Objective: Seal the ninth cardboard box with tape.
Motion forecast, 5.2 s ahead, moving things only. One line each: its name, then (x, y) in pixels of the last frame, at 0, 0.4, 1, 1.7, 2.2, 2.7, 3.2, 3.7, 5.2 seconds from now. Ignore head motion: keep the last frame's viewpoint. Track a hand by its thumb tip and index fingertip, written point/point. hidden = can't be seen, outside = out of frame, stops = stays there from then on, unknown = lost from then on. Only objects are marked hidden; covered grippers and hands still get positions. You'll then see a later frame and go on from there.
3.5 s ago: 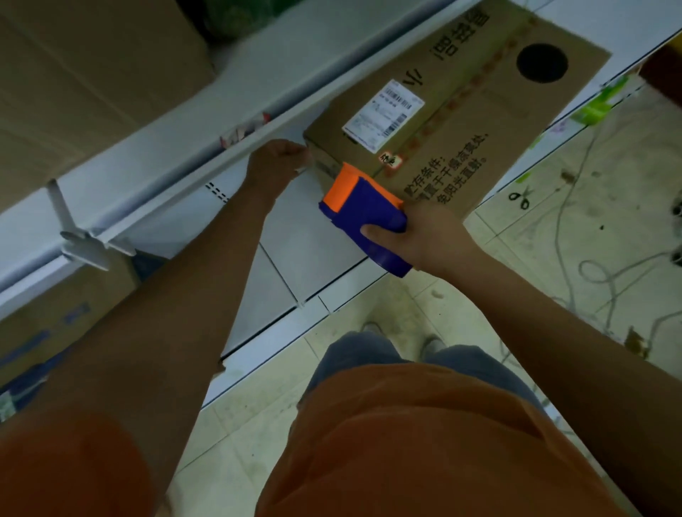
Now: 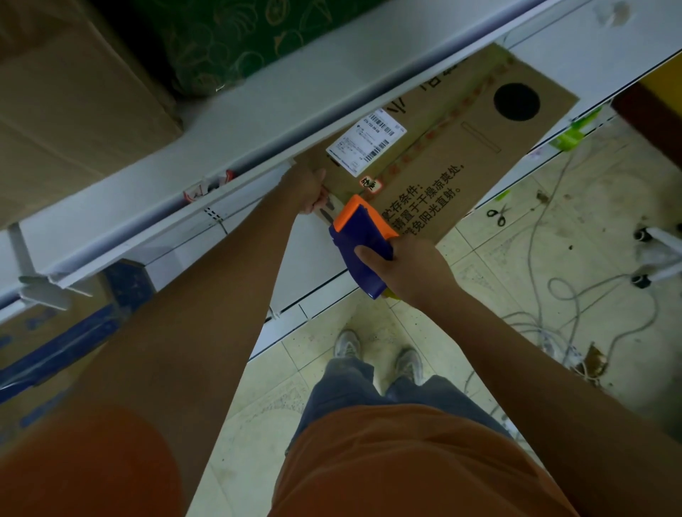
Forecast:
blue and orange tape dispenser: (364, 245) (364, 245) (361, 243) (392, 271) (448, 312) (449, 308) (451, 307) (449, 302) (480, 323)
right hand: (358, 245)/(383, 267) (358, 245)/(383, 266) (356, 242)/(383, 265) (390, 275)/(419, 292) (450, 320)/(477, 328) (445, 308)/(476, 330) (446, 302)/(476, 323) (446, 298)/(479, 316) (482, 315)/(495, 334)

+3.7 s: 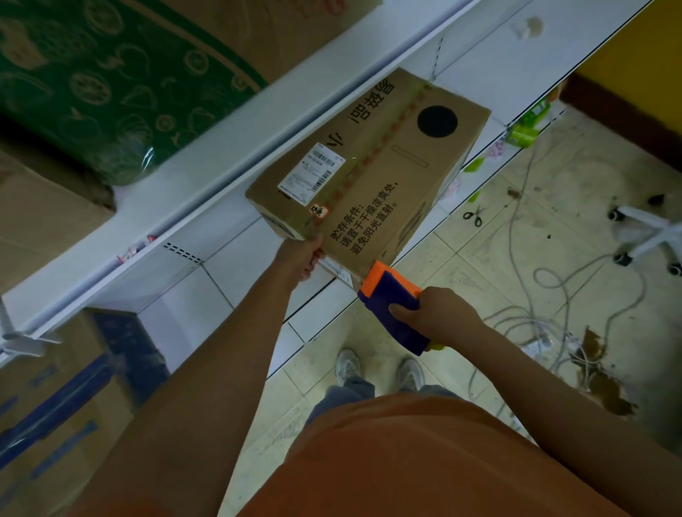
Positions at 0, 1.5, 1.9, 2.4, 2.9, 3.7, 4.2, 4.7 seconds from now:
blue and orange tape dispenser: (394, 306) (434, 321) (410, 289) (419, 287) (458, 275) (444, 278) (435, 293) (434, 289)
brown Lay's box with black circle: (371, 176) (375, 166) (378, 161) (376, 163) (379, 163) (393, 164) (402, 163) (402, 163)
left hand: (322, 237)/(322, 257) (325, 237)/(331, 268) (342, 239)/(328, 272) (350, 247)/(334, 217) (342, 240)/(314, 254) (374, 214)/(362, 216) (396, 245)/(402, 236) (383, 242)/(382, 204)
right hand: (391, 303)/(421, 315) (436, 314)/(448, 329) (408, 284)/(432, 305) (420, 288)/(444, 304) (455, 295)/(485, 313) (452, 305)/(471, 304) (445, 318)/(464, 315) (436, 289)/(454, 308)

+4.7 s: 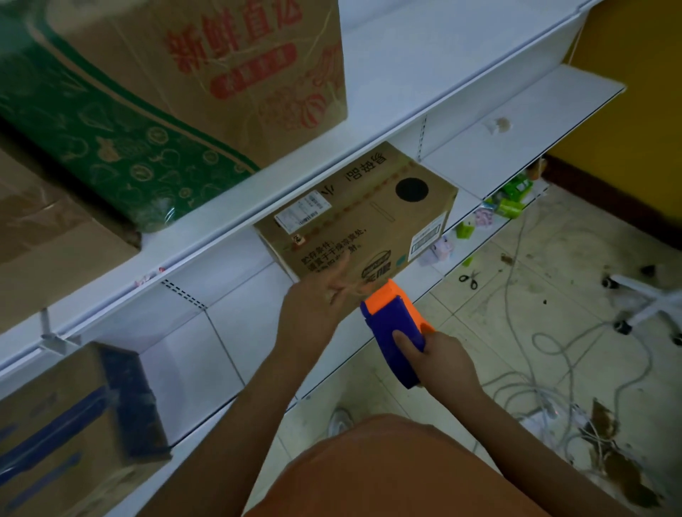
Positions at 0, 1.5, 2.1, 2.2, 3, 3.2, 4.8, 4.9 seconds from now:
blue and orange tape dispenser: (395, 330) (404, 278) (440, 208) (455, 181) (495, 191) (516, 213) hidden hidden
brown Lay's box with black circle: (360, 222) (356, 235) (364, 230) (364, 226) (406, 238) (413, 252) hidden hidden
left hand: (346, 285)/(346, 255) (324, 280)/(314, 261) (322, 272)/(311, 267) (329, 272)/(315, 270) (346, 302)/(330, 305) (350, 307)/(339, 306) unknown
right hand: (395, 330)/(415, 350) (404, 271)/(405, 291) (442, 214)/(462, 232) (454, 190)/(480, 203) (492, 186)/(483, 198) (519, 210)/(506, 223) unknown

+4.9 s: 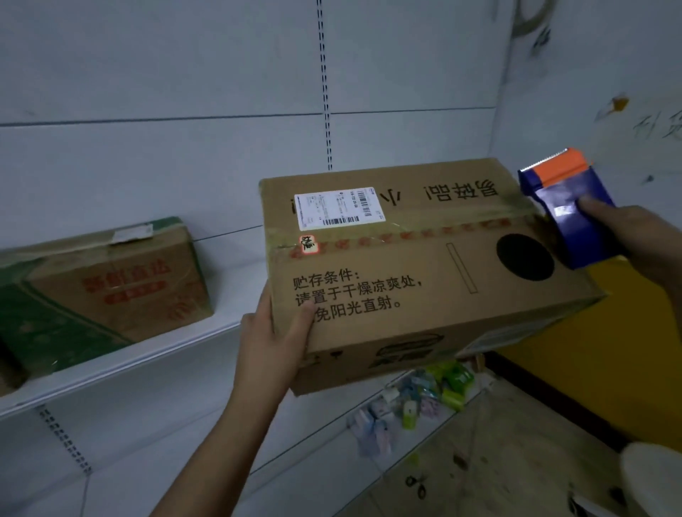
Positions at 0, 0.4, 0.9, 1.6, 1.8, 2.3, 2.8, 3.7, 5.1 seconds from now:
blue and orange tape dispenser: hidden (512, 201) (449, 210) (433, 200) (434, 197) (418, 211) (419, 210) (411, 245) (272, 295)
brown Lay's box with black circle: hidden (352, 251) (314, 254) (309, 267) (310, 270) (308, 278) (309, 275) (313, 281) (293, 242)

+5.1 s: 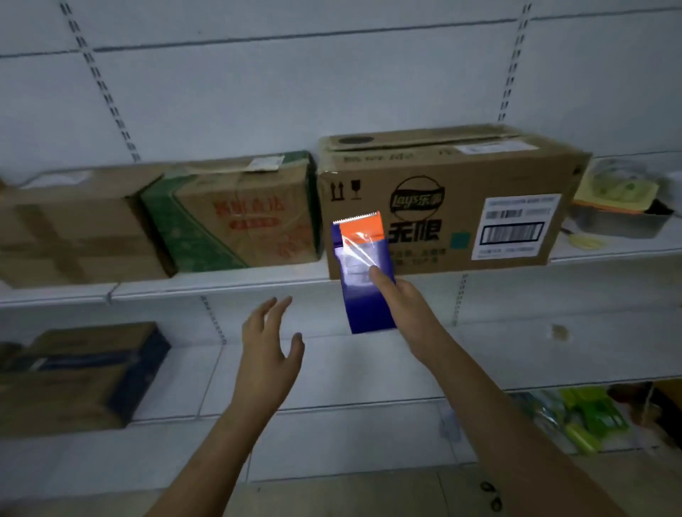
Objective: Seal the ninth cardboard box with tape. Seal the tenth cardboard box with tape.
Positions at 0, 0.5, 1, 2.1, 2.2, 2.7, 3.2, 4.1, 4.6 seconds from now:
blue and orange tape dispenser: (364, 272) (135, 404) (12, 419) (28, 384) (28, 384) (17, 431) (97, 402) (112, 407) (110, 380)
brown box with blue tape: (85, 375) (85, 375) (85, 375) (85, 375) (85, 375) (102, 403) (106, 403) (105, 401) (96, 399)
left hand: (297, 334)/(288, 298) (128, 474)/(144, 446) outside outside outside outside outside (12, 405)/(26, 384) outside
right hand: (369, 272)/(359, 285) (131, 394)/(140, 407) outside/(20, 420) (20, 376)/(36, 386) (16, 376)/(36, 391) (8, 415)/(34, 430) (93, 395)/(97, 414) (109, 398)/(118, 415) (105, 366)/(119, 380)

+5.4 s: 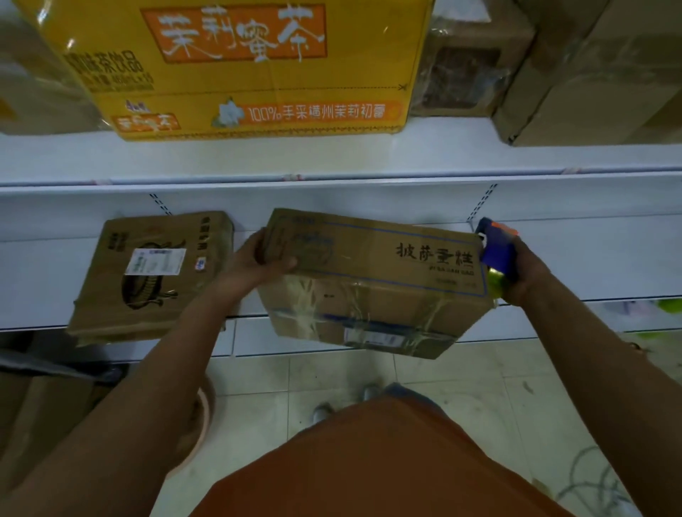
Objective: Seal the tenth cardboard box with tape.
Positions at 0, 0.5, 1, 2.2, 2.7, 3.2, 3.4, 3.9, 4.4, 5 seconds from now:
blue and orange tape dispenser: (497, 256) (508, 240) (537, 251) (587, 266) (607, 243) (533, 246) (602, 240) (601, 239) (583, 256) (494, 282)
brown box with blue tape: (375, 281) (367, 271) (391, 281) (447, 283) (444, 288) (442, 311) (451, 305) (469, 269) (460, 259) (449, 280)
left hand: (293, 263)/(275, 236) (289, 264)/(274, 267) (313, 296)/(291, 287) (362, 264)/(348, 249) (371, 301)/(348, 295) (376, 339)/(345, 334) (396, 300)/(352, 273) (400, 198)/(379, 212) (402, 282)/(377, 278) (382, 297)/(364, 281)
right hand: (489, 230)/(480, 236) (519, 227)/(501, 235) (548, 239)/(530, 246) (600, 245)/(569, 254) (617, 233)/(593, 252) (553, 240)/(539, 265) (622, 231)/(587, 250) (621, 227)/(589, 229) (601, 237)/(569, 255) (497, 261)/(493, 292)

